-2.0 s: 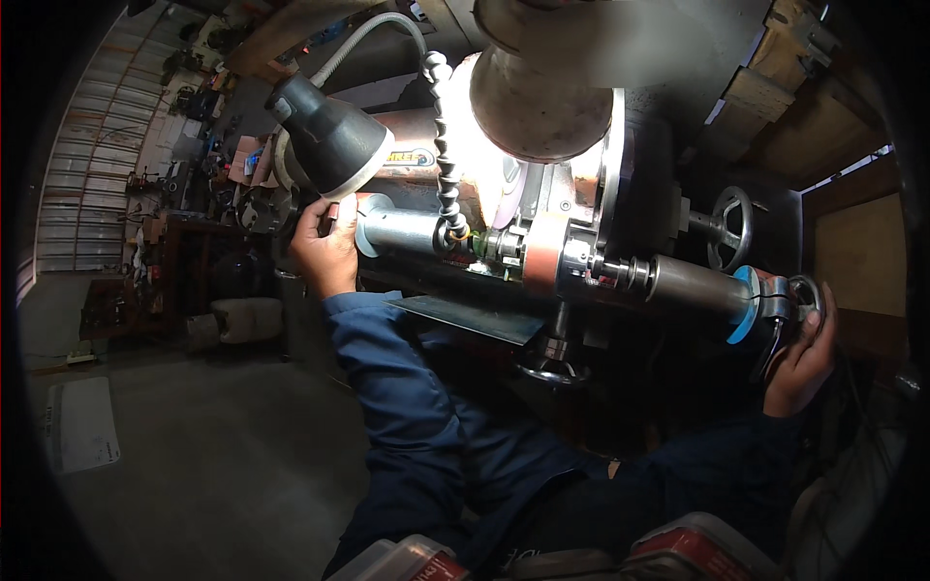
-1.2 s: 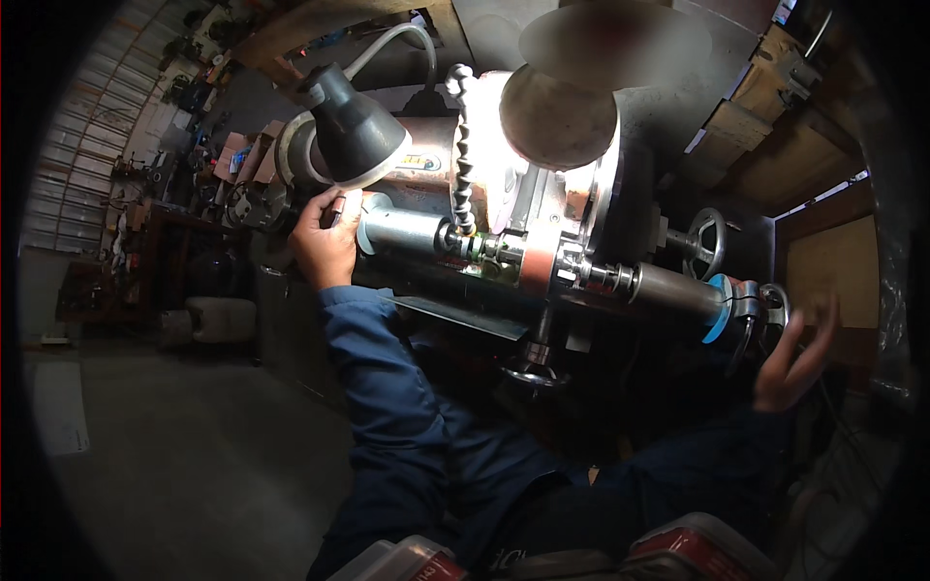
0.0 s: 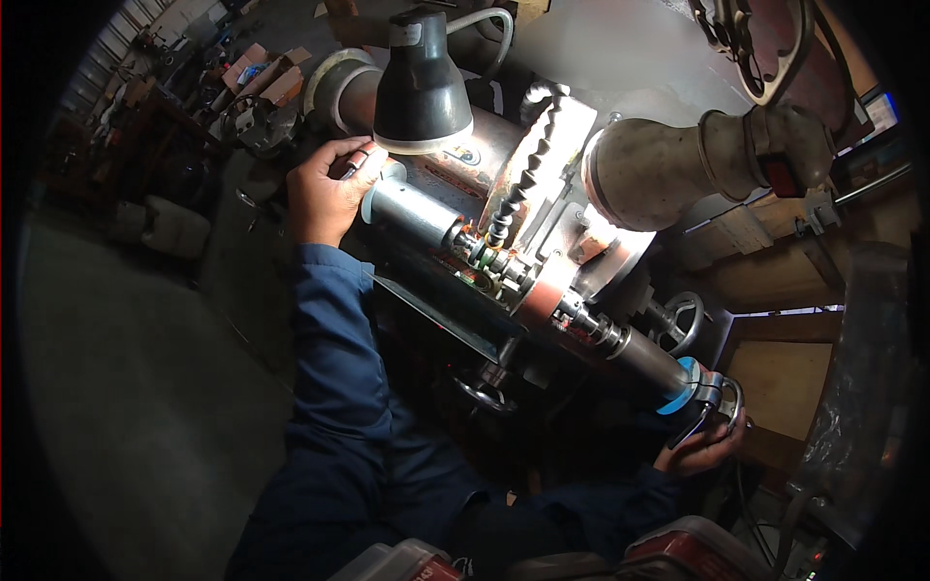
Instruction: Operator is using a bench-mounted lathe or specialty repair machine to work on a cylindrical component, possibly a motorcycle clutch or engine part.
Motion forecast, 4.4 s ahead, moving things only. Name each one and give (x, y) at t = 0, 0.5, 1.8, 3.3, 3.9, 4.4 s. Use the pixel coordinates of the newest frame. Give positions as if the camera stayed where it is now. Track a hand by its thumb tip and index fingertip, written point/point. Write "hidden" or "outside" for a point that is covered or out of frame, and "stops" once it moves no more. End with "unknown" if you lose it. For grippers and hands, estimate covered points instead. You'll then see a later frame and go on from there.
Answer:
right hand: (729, 427)/(744, 408) (741, 371)/(732, 363) (718, 438)/(736, 420) unknown

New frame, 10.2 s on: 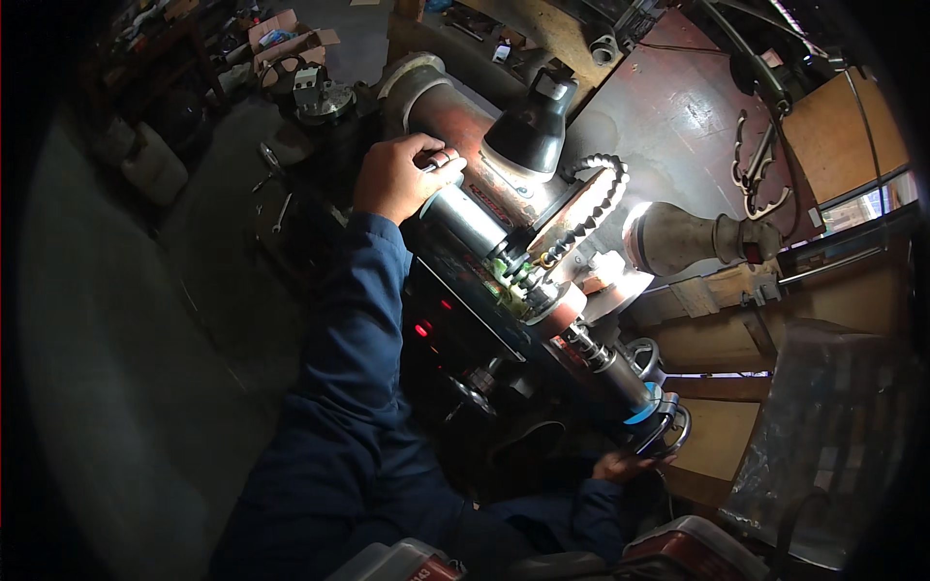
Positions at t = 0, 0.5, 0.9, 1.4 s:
left hand: (460, 164)/(440, 152) (458, 161)/(441, 151) (457, 165)/(442, 146) (435, 205)/(428, 193)
right hand: (637, 446)/(668, 453) (682, 398)/(677, 401) (687, 428)/(692, 417) (652, 452)/(674, 448)

